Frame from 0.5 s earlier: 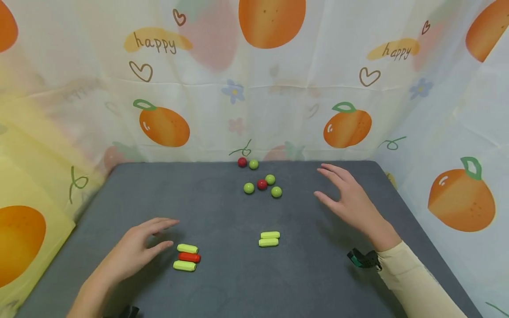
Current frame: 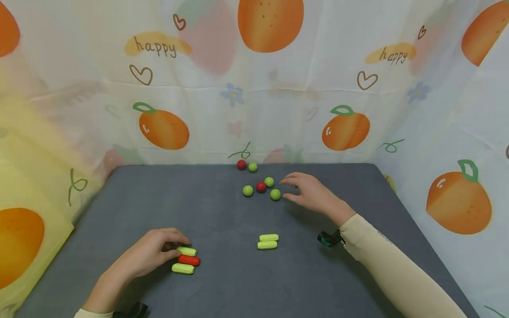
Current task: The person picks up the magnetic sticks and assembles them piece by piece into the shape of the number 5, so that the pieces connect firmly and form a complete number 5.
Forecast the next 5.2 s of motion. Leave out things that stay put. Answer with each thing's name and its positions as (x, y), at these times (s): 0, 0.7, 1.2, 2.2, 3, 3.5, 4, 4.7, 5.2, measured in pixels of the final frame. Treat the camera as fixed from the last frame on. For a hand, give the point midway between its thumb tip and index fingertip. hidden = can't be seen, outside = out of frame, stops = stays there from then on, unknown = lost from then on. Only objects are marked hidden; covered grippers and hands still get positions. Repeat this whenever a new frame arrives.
yellow-green magnetic stick: (187, 251) (190, 248) (204, 232) (235, 203) (244, 201) stops
green magnetic ball: (275, 194) (275, 195) (276, 196) (268, 198) (262, 201) stops
left hand: (185, 249) (187, 250) (200, 234) (230, 203) (239, 200) (242, 200) (243, 201) (244, 186) (245, 188)
right hand: (278, 191) (268, 195) (268, 196) (262, 197) (256, 201) stops

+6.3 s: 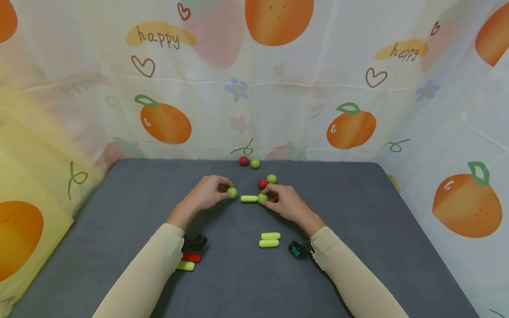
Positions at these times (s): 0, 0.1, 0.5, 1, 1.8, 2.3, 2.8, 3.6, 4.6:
yellow-green magnetic stick: (270, 235) (270, 235) (270, 235) (270, 235) (270, 235) (270, 235) (270, 235) (271, 229) (264, 224)
right hand: (257, 200) (257, 200) (257, 200) (256, 199) (258, 195) (266, 201) (264, 228) (265, 224) (259, 223)

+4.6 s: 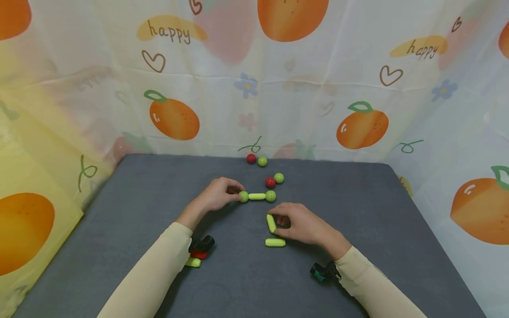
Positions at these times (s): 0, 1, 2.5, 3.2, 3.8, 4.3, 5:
yellow-green magnetic stick: (271, 223) (248, 206) (243, 208) stops
right hand: (266, 222) (243, 207) (237, 208) (237, 209) (262, 185) stops

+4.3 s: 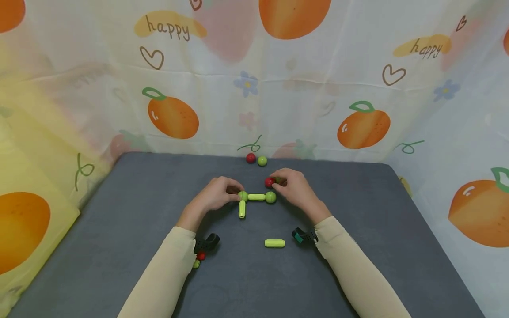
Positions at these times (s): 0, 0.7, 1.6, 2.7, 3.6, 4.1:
red magnetic ball: (270, 182) (270, 186) (261, 185) (253, 220) (244, 221) (243, 222)
right hand: (266, 182) (264, 185) (256, 185) (248, 220) (240, 222) (240, 222)

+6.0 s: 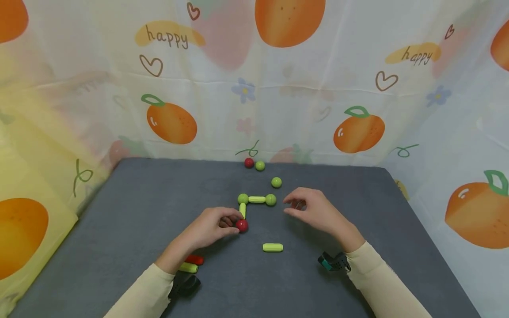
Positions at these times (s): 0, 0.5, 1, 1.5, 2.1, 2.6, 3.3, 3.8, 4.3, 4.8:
yellow-green magnetic stick: (273, 247) (272, 247) (266, 231) (262, 222) (257, 225) stops
right hand: (279, 209) (266, 247) (260, 232) (256, 222) (251, 224) (250, 227) (253, 222) (273, 180) stops

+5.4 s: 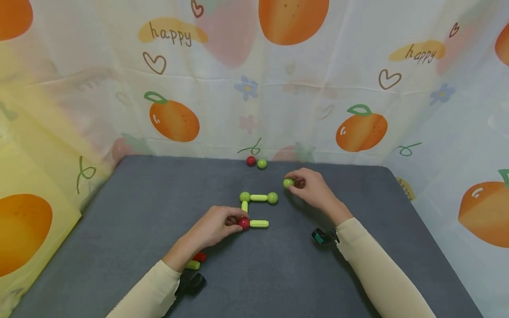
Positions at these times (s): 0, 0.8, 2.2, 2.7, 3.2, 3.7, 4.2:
green magnetic ball: (288, 184) (283, 203) (274, 222) stops
right hand: (281, 183) (278, 204) (269, 221) stops

